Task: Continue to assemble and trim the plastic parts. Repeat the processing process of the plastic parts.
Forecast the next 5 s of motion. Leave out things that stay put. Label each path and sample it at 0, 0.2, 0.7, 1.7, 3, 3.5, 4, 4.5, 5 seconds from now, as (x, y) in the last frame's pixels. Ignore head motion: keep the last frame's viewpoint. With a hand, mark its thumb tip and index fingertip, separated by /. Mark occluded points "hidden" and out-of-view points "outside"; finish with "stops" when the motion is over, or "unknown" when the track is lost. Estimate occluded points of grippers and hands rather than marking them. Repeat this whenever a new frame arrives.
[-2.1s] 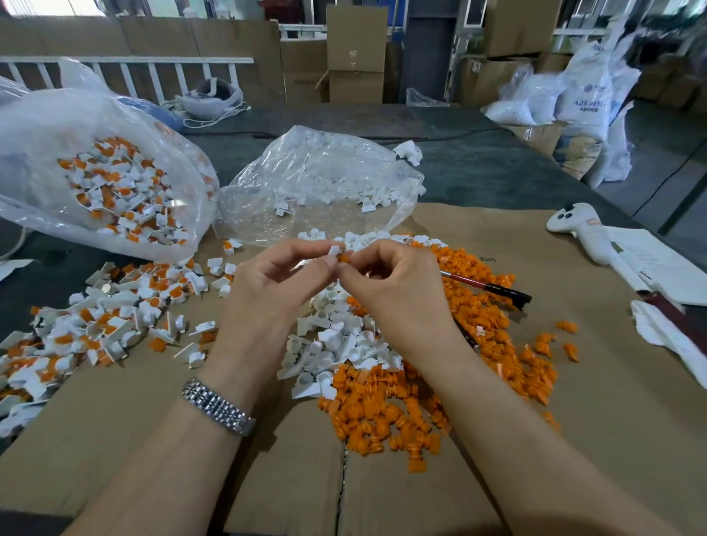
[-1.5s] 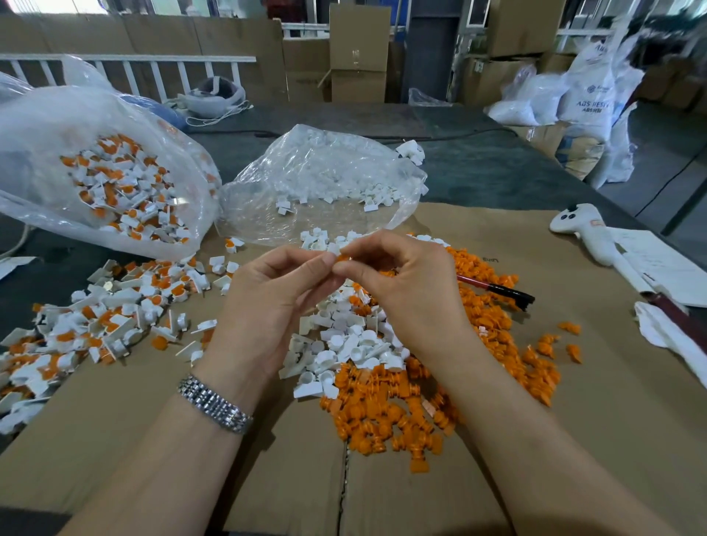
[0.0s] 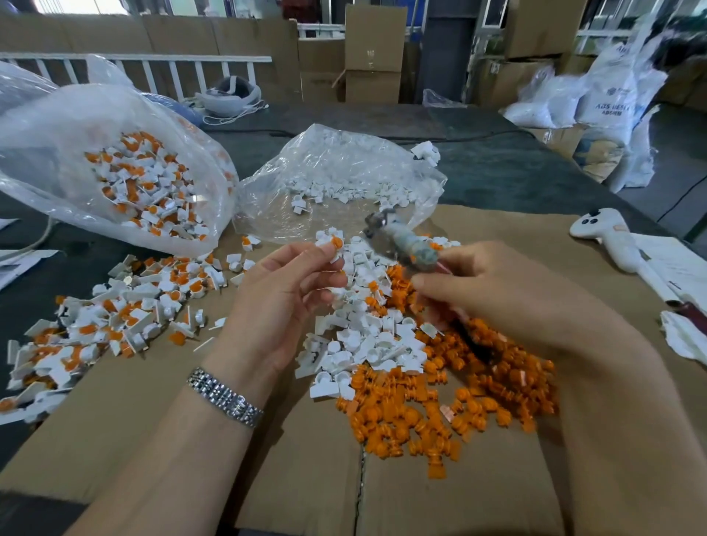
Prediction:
red and black handled cutting pliers: (425, 261) (407, 278) (399, 289) (450, 272) (515, 298) stops
small white plastic piece: hidden hidden hidden hidden (329, 309) (365, 294) (375, 269) (364, 280) (361, 285)
small orange plastic plug: hidden hidden hidden hidden hidden (376, 283) (384, 268) (376, 279) (374, 287)
left hand: (338, 248)/(336, 250) (339, 250)/(336, 254) (337, 256)/(332, 260) (243, 277)/(239, 262) (322, 311)/(330, 296) (356, 297)/(374, 279) (368, 265)/(380, 256) (358, 275)/(371, 272) (365, 288)/(370, 283)
right hand: (410, 277)/(412, 293) (387, 288)/(391, 316) (369, 289)/(392, 320) (427, 282)/(468, 275) (449, 321)/(439, 315) (390, 278)/(387, 277) (388, 263)/(392, 269) (383, 291)/(376, 263) (376, 299)/(374, 277)

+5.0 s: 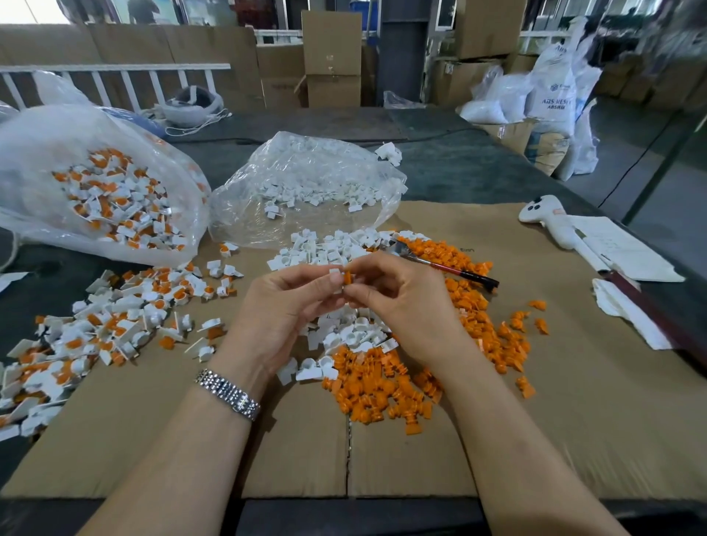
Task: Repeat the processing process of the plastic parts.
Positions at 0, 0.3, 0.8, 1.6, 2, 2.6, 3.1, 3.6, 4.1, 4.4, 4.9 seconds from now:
red and black handled cutting pliers: (439, 266) (406, 255) (409, 258) (371, 288) (362, 291) (399, 256) (405, 272) (448, 283) stops
small white plastic piece: (336, 276) (328, 274) (319, 270) (313, 261) (314, 263) (225, 248) hidden hidden hidden hidden hidden
small orange plastic plug: (347, 277) (335, 274) (326, 268) (318, 260) (318, 262) (233, 251) hidden hidden hidden hidden hidden
left hand: (339, 279)/(344, 274) (330, 277)/(333, 272) (323, 268)/(324, 264) (316, 262)/(315, 259) (314, 265)/(314, 264) (219, 250)/(221, 245) (314, 303)/(313, 301) (324, 300)/(311, 305) (322, 286)/(318, 280) (324, 288)/(328, 275) (326, 283)/(331, 280)
right hand: (350, 288)/(346, 269) (388, 257)/(404, 240) (403, 273)/(425, 271) (355, 296)/(371, 321) (339, 294)/(361, 318) (380, 259)/(407, 271) (392, 283)/(429, 266) (386, 275)/(385, 273) (364, 284)/(368, 274) (370, 272)/(367, 268) (345, 276)/(345, 275)

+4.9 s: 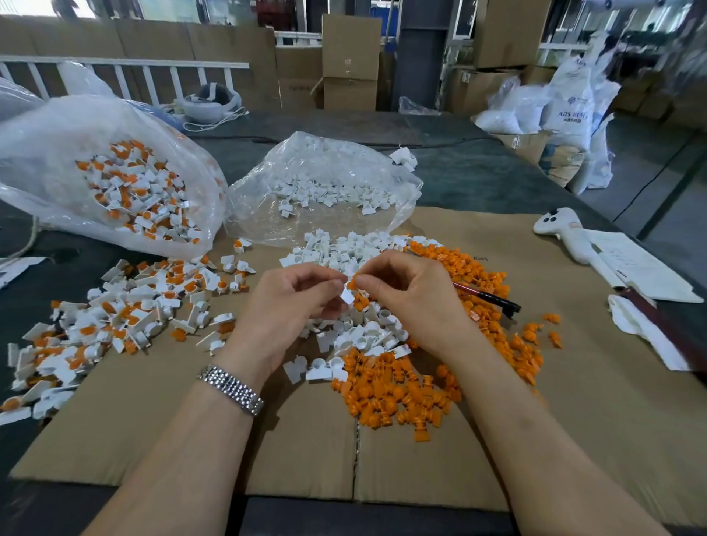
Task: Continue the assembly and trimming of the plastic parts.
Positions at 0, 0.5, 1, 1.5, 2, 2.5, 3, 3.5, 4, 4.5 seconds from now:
red and black handled cutting pliers: (464, 288) (464, 288) (464, 288) (464, 288) (464, 288) (432, 284) (430, 286) (419, 250) (376, 279) (371, 289)
small white plastic piece: (347, 295) (355, 275) (357, 274) (352, 280) (351, 283) (349, 285) (333, 268) (323, 259) stops
small orange plastic plug: (352, 285) (362, 271) (363, 271) (363, 278) (359, 282) (355, 280) (339, 265) (329, 256) stops
left hand: (339, 284)/(345, 281) (351, 286)/(354, 265) (358, 283)/(360, 269) (348, 281)/(358, 276) (353, 286)/(349, 285) (349, 287)/(345, 284) (338, 267)/(333, 264) (325, 259)/(323, 257) (322, 256)/(318, 256) (324, 261)/(320, 261)
right hand: (359, 278)/(359, 277) (367, 265)/(368, 268) (364, 266)/(371, 272) (369, 287)/(358, 264) (361, 291)/(358, 269) (418, 282)/(443, 269) (417, 307)/(442, 290) (402, 260)/(412, 283) (363, 286)/(377, 316) (363, 290)/(377, 321)

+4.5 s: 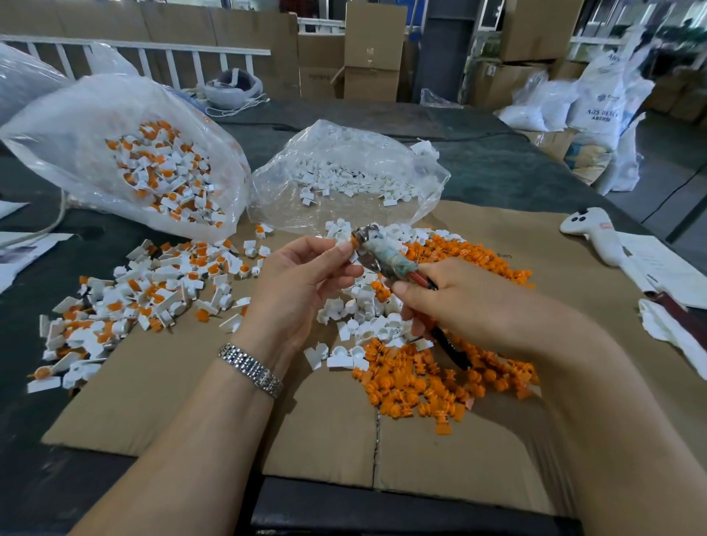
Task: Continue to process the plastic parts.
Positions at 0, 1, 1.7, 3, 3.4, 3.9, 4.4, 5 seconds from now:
red and black handled cutting pliers: (412, 275) (461, 248) (512, 287) stops
small white plastic piece: (348, 245) (329, 250) hidden hidden hidden hidden hidden hidden
small orange plastic plug: (355, 242) (336, 248) hidden hidden hidden hidden hidden hidden
left hand: (352, 249)/(347, 249) (326, 247)/(327, 248) (338, 281)/(343, 278) (362, 274)/(371, 258) (368, 267)/(385, 262) (375, 282)/(388, 265) (372, 272)/(378, 260) (375, 278)/(370, 277)
right hand: (391, 280)/(403, 312) (437, 254)/(460, 260) (418, 275)/(423, 278) (398, 264)/(400, 258) (393, 265)/(388, 260) (387, 266)/(383, 262) (385, 272)/(381, 254) (378, 280)/(376, 257)

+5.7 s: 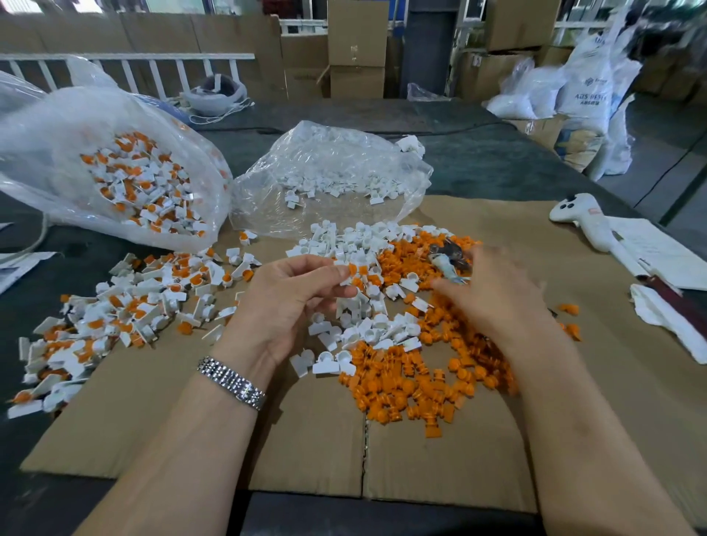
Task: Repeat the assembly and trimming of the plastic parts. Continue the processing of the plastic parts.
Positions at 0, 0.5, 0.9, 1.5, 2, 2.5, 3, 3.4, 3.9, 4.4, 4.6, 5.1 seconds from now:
red and black handled cutting pliers: (455, 267) (461, 232) (370, 279) (358, 289) (347, 290) (396, 259) (437, 268) (499, 281) stops
small white plastic piece: (345, 273) (328, 255) (320, 248) (321, 250) (321, 250) (314, 244) (265, 256) hidden hidden hidden hidden hidden
small orange plastic plug: (351, 270) (333, 251) (324, 243) (326, 246) (326, 245) (324, 243) (271, 263) hidden hidden hidden hidden hidden
small white plastic piece: hidden hidden hidden hidden hidden hidden hidden hidden (349, 302) (350, 279) (347, 267) (351, 268)
left hand: (351, 272)/(343, 270) (331, 251)/(327, 249) (323, 245)/(318, 244) (324, 249)/(319, 248) (324, 254)/(322, 253) (310, 245)/(315, 250) (258, 255)/(261, 251) (314, 286)/(321, 280) (354, 299)/(344, 297) (352, 280)/(357, 260) (352, 271)/(354, 259) (352, 269)/(355, 264)
right hand: (431, 278)/(464, 262) (444, 243)/(443, 249) (356, 284)/(370, 306) (352, 287)/(358, 312) (344, 281)/(365, 309) (385, 258)/(405, 282) (416, 273)/(452, 260) (389, 294)/(398, 290) (398, 262)/(395, 264) (377, 264)/(377, 265) (380, 263)/(380, 263) (381, 258)/(381, 257)

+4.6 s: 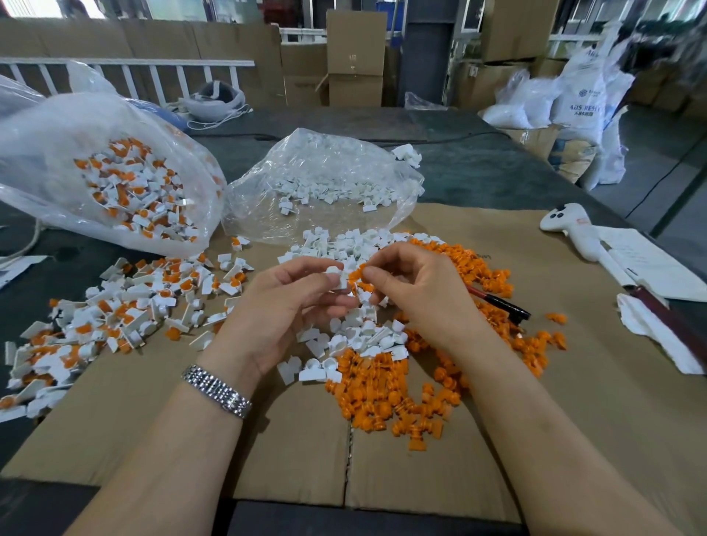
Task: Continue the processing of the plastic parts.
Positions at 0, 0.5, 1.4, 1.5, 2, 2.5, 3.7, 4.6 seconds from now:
red and black handled cutting pliers: (475, 292) (475, 292) (475, 292) (475, 292) (475, 292) (475, 292) (435, 262) (358, 298)
small white plastic piece: (335, 274) (339, 276) (347, 277) (350, 278) (352, 270) (344, 272) (323, 268) (318, 264)
small orange plastic plug: (359, 272) (360, 264) (353, 270) (355, 271) (360, 267) (353, 271) (332, 267) (325, 260)
left hand: (340, 279)/(342, 266) (339, 277)/(343, 271) (339, 278)/(347, 261) (341, 277)/(346, 261) (341, 266)/(348, 261) (346, 273)/(344, 265) (331, 274)/(325, 267) (324, 269)/(317, 264)
right hand: (368, 271)/(368, 270) (368, 266)/(368, 265) (356, 272)/(361, 274) (355, 272)/(360, 275) (361, 269)/(366, 271) (366, 263)/(360, 266) (439, 270)/(459, 284) (350, 299)/(374, 330)

